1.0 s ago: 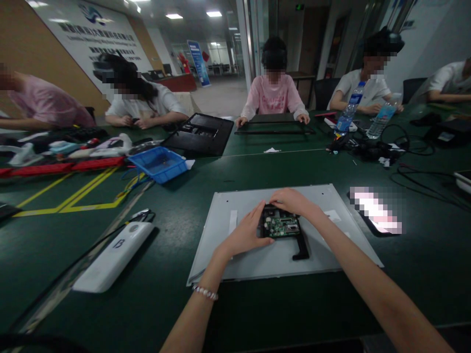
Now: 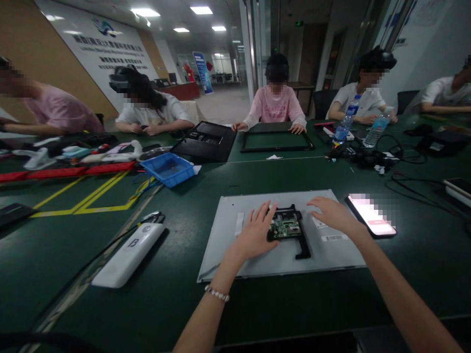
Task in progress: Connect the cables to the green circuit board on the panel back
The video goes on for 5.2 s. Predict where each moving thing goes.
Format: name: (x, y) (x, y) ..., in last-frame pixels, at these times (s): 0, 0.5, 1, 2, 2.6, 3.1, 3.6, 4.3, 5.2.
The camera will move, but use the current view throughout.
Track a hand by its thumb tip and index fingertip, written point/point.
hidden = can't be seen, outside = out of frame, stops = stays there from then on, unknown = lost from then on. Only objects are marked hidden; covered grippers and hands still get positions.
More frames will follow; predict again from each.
long white tape strip: (239, 224) (239, 224) (239, 224) (239, 224) (239, 224) (239, 224) (239, 224) (245, 228) (244, 236)
short white tape strip: (327, 217) (323, 218) (315, 220) (306, 226) stops
left hand: (279, 242)/(279, 205) (295, 241)/(299, 222) (295, 242)/(301, 224) (299, 242)/(306, 224) (307, 246)/(307, 226) (307, 245)/(306, 231) (304, 239)/(305, 219) (241, 220)/(244, 218) (244, 224)/(245, 224)
right hand: (311, 212)/(306, 206) (321, 222)/(318, 217) (318, 223)/(313, 221) (310, 226)/(306, 225) (309, 226)/(306, 225) (309, 229)/(304, 229) (313, 225)/(308, 225) (315, 226)/(309, 226) (263, 272)/(250, 249)

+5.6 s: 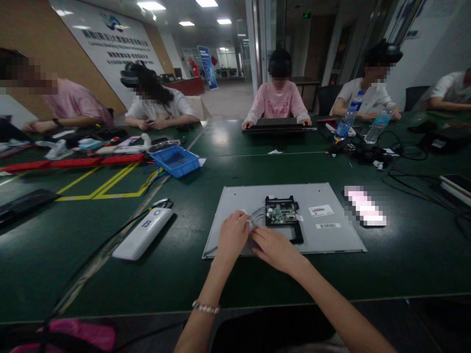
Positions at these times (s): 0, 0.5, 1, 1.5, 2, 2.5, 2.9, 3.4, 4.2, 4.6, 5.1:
long white tape strip: (249, 223) (249, 225) (249, 223) (247, 214) (249, 211) (245, 204) hidden hidden hidden hidden hidden
small white tape piece: (282, 197) (282, 197) (282, 197) (282, 197) (282, 197) (282, 197) (271, 196) (272, 187) stops
short white tape strip: (300, 218) (300, 218) (300, 218) (300, 218) (306, 212) (317, 209) (317, 209) stops
left hand: (247, 222)/(251, 219) (249, 229)/(250, 218) (251, 228)/(251, 215) (252, 228)/(255, 218) (244, 228)/(250, 226) (245, 217)/(243, 222) (272, 198)/(271, 197) (270, 189)/(271, 191) (251, 206)/(250, 195) (245, 203)/(245, 192) (249, 201)/(245, 190)
right hand: (255, 250)/(249, 237) (255, 261)/(250, 243) (279, 257)/(269, 243) (312, 219)/(305, 213) (312, 215)/(303, 212) (324, 211)/(318, 207) (323, 210)/(317, 207) (323, 210)/(316, 208) (316, 214)/(311, 207) stops

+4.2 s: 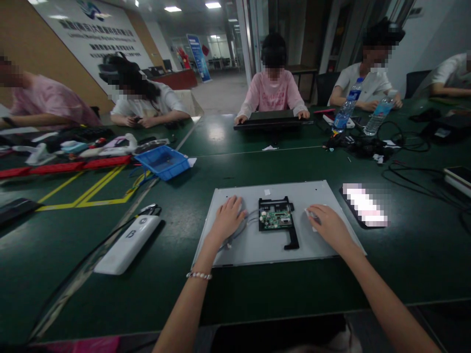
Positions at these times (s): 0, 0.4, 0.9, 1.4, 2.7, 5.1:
small white tape piece: (267, 192) (267, 192) (267, 192) (267, 192) (282, 184) (295, 191)
short white tape strip: (310, 213) (312, 213) (310, 213) (311, 212) hidden (323, 209)
left hand: (244, 212)/(242, 199) (236, 208)/(236, 196) (240, 207)/(236, 194) (269, 214)/(264, 194) (271, 220)/(266, 202) (279, 324)/(284, 322)
right hand: (312, 218)/(307, 210) (316, 216)/(311, 208) (315, 216)/(309, 208) (315, 215)/(311, 206) (284, 188)/(282, 189) (383, 323)/(364, 330)

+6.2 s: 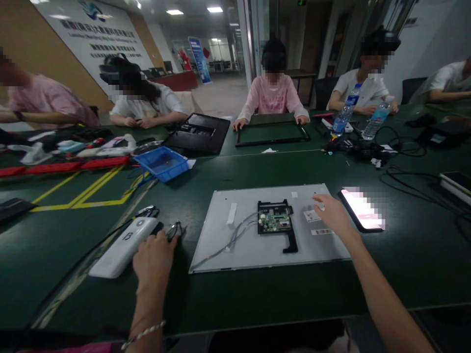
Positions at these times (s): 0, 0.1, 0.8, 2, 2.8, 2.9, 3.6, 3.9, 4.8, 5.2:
eyeglasses: (174, 232) (173, 232) (164, 247) stops
small white tape piece: (294, 194) (294, 194) (294, 194) (279, 200) stops
short white tape strip: (322, 212) (322, 212) (322, 212) (322, 212) (322, 212) (322, 212) (315, 210) (302, 215) (292, 218) (291, 217)
left hand: (178, 236)/(167, 242) (178, 235)/(167, 240) (242, 201)/(239, 190) (272, 224)/(268, 204) (272, 222)/(268, 203) (272, 222)/(268, 202) (273, 222)/(268, 199) (273, 219)/(269, 198) (289, 234)/(293, 225) (288, 233)/(292, 225)
right hand: (316, 206)/(311, 198) (313, 213)/(309, 205) (313, 213)/(308, 209) (283, 204)/(280, 205) (282, 204)/(277, 202) (287, 201)/(282, 197) (317, 212)/(313, 210) (308, 214)/(305, 213) (297, 220)/(293, 220) (297, 220)/(293, 218)

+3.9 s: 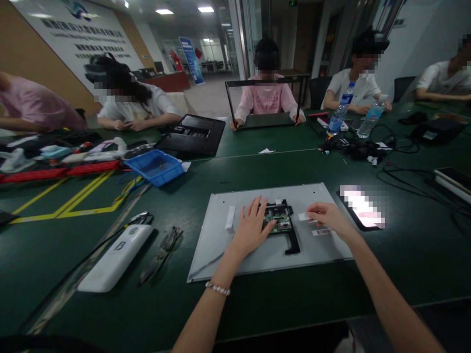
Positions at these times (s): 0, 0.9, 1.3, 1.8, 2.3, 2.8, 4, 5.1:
long white tape strip: (230, 218) (230, 218) (230, 218) (230, 218) (230, 216) (238, 234) stops
short white tape strip: (303, 216) (294, 219) (293, 218) (297, 220) (297, 224) (297, 224) (297, 224) hidden
left hand: (274, 221)/(269, 200) (291, 236)/(295, 227) (290, 235)/(294, 227) (232, 206)/(234, 196) (233, 212)/(235, 207) (233, 219)/(235, 219) (239, 243)/(237, 223) (240, 241)/(238, 222)
right hand: (310, 215)/(307, 214) (298, 221)/(295, 221) (298, 221)/(294, 219) (304, 217)/(299, 217) (304, 217)/(299, 216) (297, 217)/(289, 215) (240, 295)/(239, 256) (289, 244)/(281, 237)

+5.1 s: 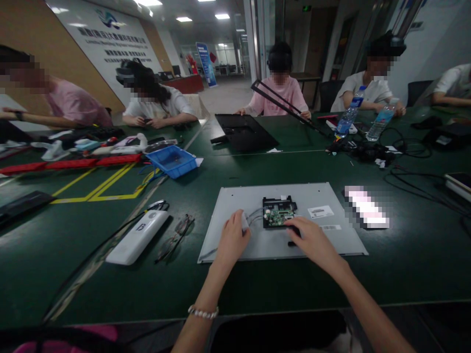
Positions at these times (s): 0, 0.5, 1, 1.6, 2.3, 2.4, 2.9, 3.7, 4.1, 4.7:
long white tape strip: (244, 222) (245, 223) (244, 224) (235, 212) stops
small white tape piece: (283, 197) (283, 197) (283, 197) (283, 197) (284, 196) (288, 192) (303, 195) stops
short white tape strip: hidden (300, 219) (300, 218) (322, 210) (327, 210) (327, 210) (327, 210) (327, 210) (327, 210) hidden
left hand: (246, 229)/(245, 212) (255, 238)/(255, 225) (241, 229)/(249, 223) (237, 223)/(239, 219) (274, 211)/(273, 197) (275, 211)/(273, 197) (277, 209)/(272, 194) (244, 228)/(249, 209) (249, 225)/(252, 209) (279, 223)/(274, 200)
right hand: (291, 233)/(284, 226) (304, 222)/(299, 215) (303, 223)/(299, 217) (324, 211)/(323, 207) (288, 198)/(282, 198) (291, 194)/(286, 193) (311, 199)/(302, 196) (287, 229)/(284, 198) (288, 228)/(284, 198) (306, 201)/(302, 199)

